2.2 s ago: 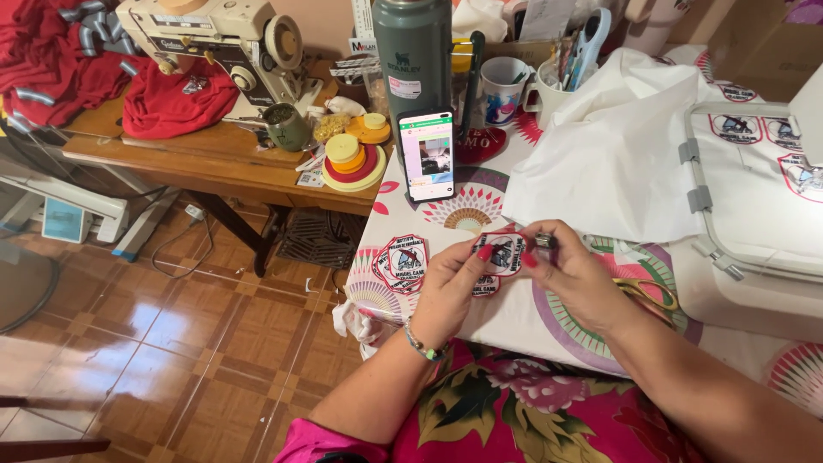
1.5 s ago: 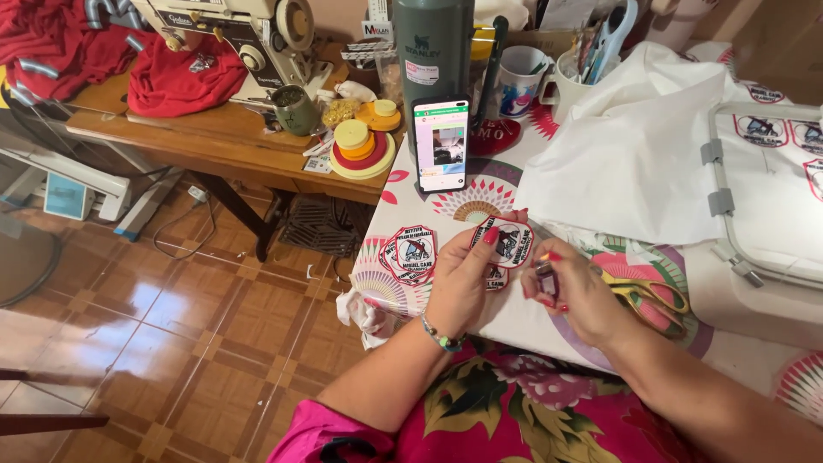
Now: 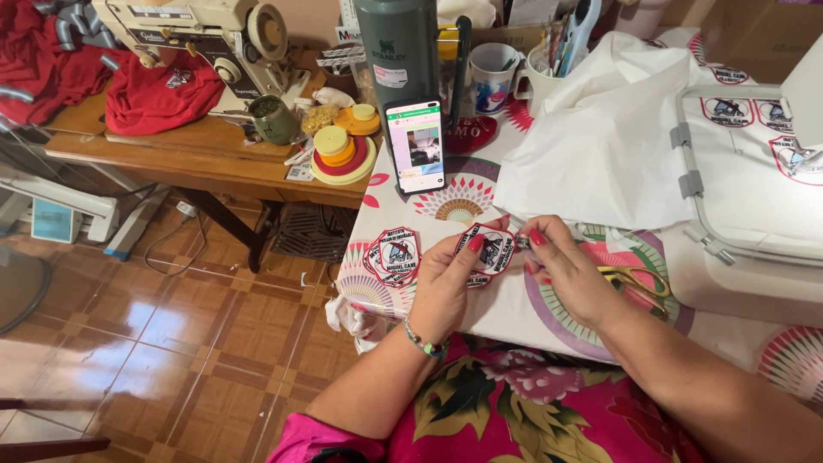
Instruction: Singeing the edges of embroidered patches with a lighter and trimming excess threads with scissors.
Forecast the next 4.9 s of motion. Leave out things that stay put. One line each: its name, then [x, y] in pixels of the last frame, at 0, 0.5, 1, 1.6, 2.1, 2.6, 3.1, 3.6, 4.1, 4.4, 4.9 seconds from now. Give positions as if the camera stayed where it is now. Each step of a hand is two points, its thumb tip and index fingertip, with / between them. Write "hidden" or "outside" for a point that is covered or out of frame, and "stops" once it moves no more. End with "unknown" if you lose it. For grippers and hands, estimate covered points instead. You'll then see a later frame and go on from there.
red-bordered embroidered shield patch: [490, 248] [496, 237] [490, 233] [486, 236] [521, 247] [503, 235] [499, 237] [497, 245] [491, 250] [491, 254] [471, 263]
purple lighter: [531, 255] [531, 269] [513, 275] [523, 266] [558, 259] [517, 285] [516, 280] [526, 272] [528, 265] [531, 261] [562, 281]
left hand: [481, 236]/[495, 236] [483, 234]/[498, 245] [480, 233]/[494, 248] [471, 233]/[487, 244] [509, 249]/[523, 239] [483, 232]/[498, 235] [481, 234]/[497, 236] [485, 237]/[501, 239] [483, 244]/[498, 239] [482, 251]/[497, 253] [456, 253]/[450, 218]
right hand: [538, 236]/[523, 237] [533, 234]/[515, 252] [518, 256]/[499, 248] [535, 239]/[510, 243] [532, 247]/[535, 253] [521, 265]/[509, 264] [518, 261]/[514, 257] [527, 256]/[523, 251] [533, 250]/[529, 247] [538, 246]/[533, 241] [548, 291]/[543, 272]

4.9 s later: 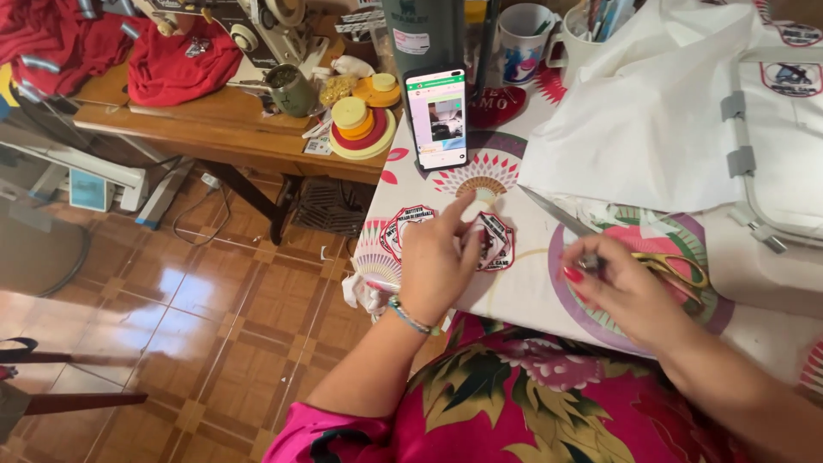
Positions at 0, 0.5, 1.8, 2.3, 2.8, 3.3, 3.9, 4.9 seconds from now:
purple lighter: [589, 265] [624, 289] [629, 300] [624, 308] [626, 315] [638, 315] [660, 302] [655, 308]
left hand: [475, 232]/[471, 195] [404, 211]/[393, 196] [417, 191]/[383, 145] [461, 162]/[405, 125] [471, 155]/[409, 127] [441, 174]/[399, 149] [449, 221]/[423, 191] [423, 213]/[410, 181]
right hand: [573, 274]/[568, 254] [596, 304]/[591, 296] [611, 322]/[598, 318] [591, 327]/[596, 320] [595, 327]/[599, 328] [610, 326]/[607, 313] [625, 305]/[623, 296] [618, 318]/[618, 309]

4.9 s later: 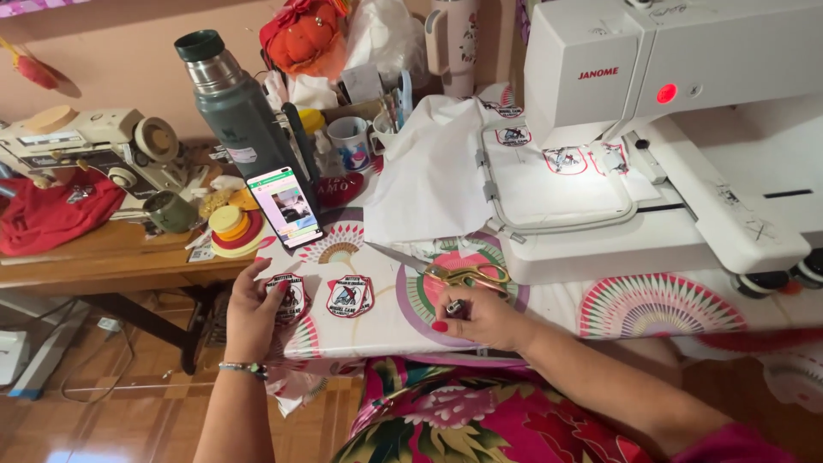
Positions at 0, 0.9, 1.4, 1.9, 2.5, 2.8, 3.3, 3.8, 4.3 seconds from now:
red-bordered embroidered shield patch: [287, 297] [247, 297] [308, 295] [379, 298] [355, 280] [356, 278] [358, 281] stops
purple lighter: [455, 309] [434, 302] [422, 299] [415, 296] [406, 315] [397, 316] [388, 315] [384, 315] [392, 309]
left hand: [280, 287]/[266, 263] [236, 287]/[216, 274] [318, 295]/[293, 279] [365, 292]/[378, 282] [342, 290]/[351, 252] [342, 291]/[346, 251] [341, 290]/[346, 253] [343, 292]/[347, 255] [342, 297]/[346, 257]

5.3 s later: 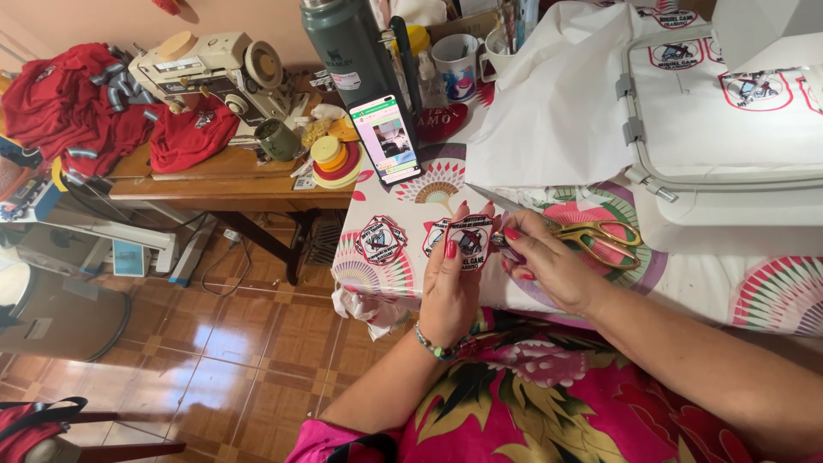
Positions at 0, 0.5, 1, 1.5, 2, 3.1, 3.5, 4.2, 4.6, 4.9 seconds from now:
red-bordered embroidered shield patch: [469, 242] [470, 244] [469, 245] [481, 254] [493, 263] [482, 238] [483, 236] [491, 240] stops
purple lighter: [509, 250] [511, 247] [513, 235] [530, 239] [539, 246] [510, 260] [509, 258] [513, 253] stops
left hand: [454, 248]/[464, 210] [456, 251]/[467, 212] [455, 252]/[469, 216] [457, 250]/[475, 246] [467, 259]/[484, 259] [464, 245]/[478, 211] [465, 245]/[479, 211] [477, 255]/[490, 222] stops
right hand: [510, 231]/[502, 231] [511, 228]/[504, 227] [520, 219]/[511, 219] [513, 251]/[511, 235] [509, 253]/[514, 246] [511, 241]/[500, 242] [508, 237]/[501, 238] [513, 230]/[509, 232] stops

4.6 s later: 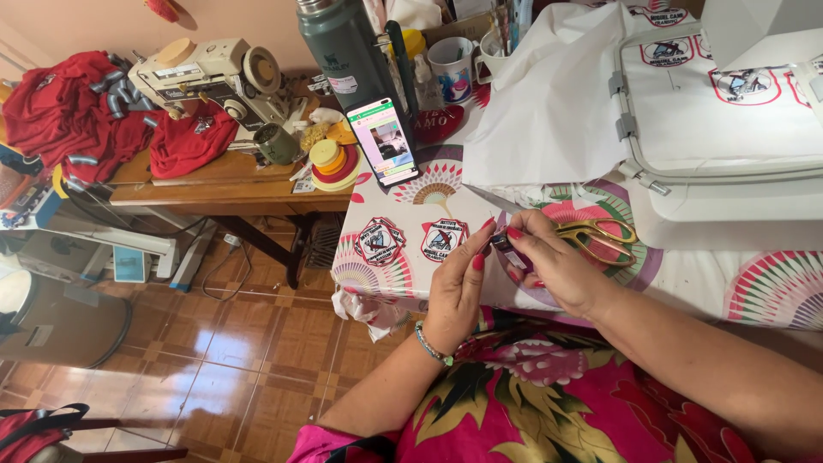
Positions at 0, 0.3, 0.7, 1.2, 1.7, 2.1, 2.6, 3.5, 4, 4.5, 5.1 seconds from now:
red-bordered embroidered shield patch: [490, 242] [489, 241] [482, 246] [491, 260] [474, 227] [476, 222] [479, 233] [484, 236] [484, 234] [486, 233] [480, 242]
purple lighter: [512, 253] [512, 253] [521, 246] [529, 238] [522, 259] [503, 273] [498, 266] [503, 258] [497, 268] [493, 269] [501, 259]
left hand: [477, 258]/[489, 224] [476, 257]/[490, 226] [464, 247]/[483, 226] [478, 252]/[487, 246] [454, 236]/[466, 250] [458, 238]/[467, 255] [465, 248]/[480, 256] [468, 259]/[473, 230] [467, 256]/[473, 228] [465, 258]/[472, 227] [463, 261]/[477, 236]
right hand: [513, 232]/[508, 233] [514, 232]/[509, 232] [521, 221]/[515, 227] [501, 254]/[503, 238] [513, 227]/[501, 250] [500, 247]/[491, 251] [497, 243]/[495, 244] [508, 237]/[506, 235] [499, 245]/[496, 242] [491, 245]/[489, 245] [503, 237]/[500, 240]

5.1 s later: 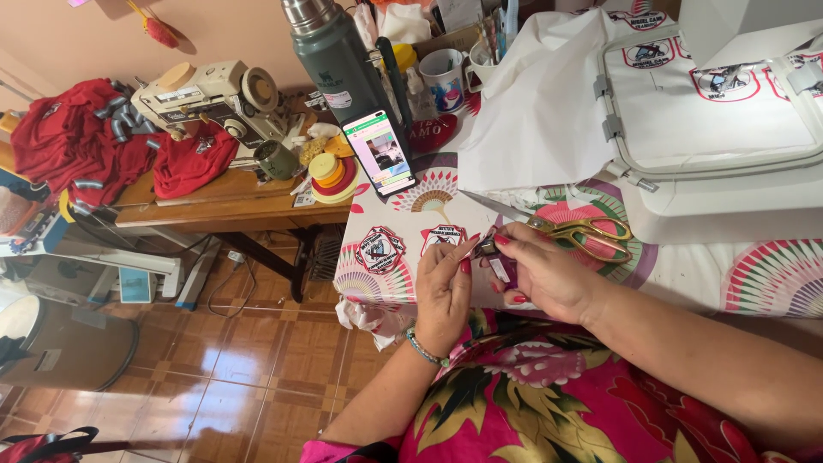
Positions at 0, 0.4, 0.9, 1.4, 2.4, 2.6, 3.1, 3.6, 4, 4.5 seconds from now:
red-bordered embroidered shield patch: [476, 244] [439, 241] [417, 246] [426, 208] [450, 247] [449, 251] [429, 259] [441, 259] stops
purple lighter: [498, 261] [532, 242] [505, 259] [506, 256] [506, 258] [504, 259] [509, 258] [517, 259] stops
gold-handled scissors: [549, 229] [549, 229] [549, 229] [549, 229] [549, 229] [549, 229] [549, 229] [549, 229] [547, 231] [532, 233]
left hand: [460, 264]/[472, 239] [418, 251]/[429, 250] [405, 247]/[399, 233] [418, 204]/[409, 179] [463, 253]/[431, 229] [461, 257]/[436, 222] [427, 255]/[417, 237] [441, 260]/[427, 236] [440, 261]/[424, 244] [442, 260]/[428, 246]
right hand: [498, 238]/[496, 242] [527, 253]/[529, 227] [526, 273]/[511, 258] [526, 283]/[513, 261] [528, 283]/[512, 260] [527, 282]/[511, 259] [532, 275]/[515, 258] [620, 265]/[594, 243] [588, 251]/[572, 224] [584, 243]/[574, 225]

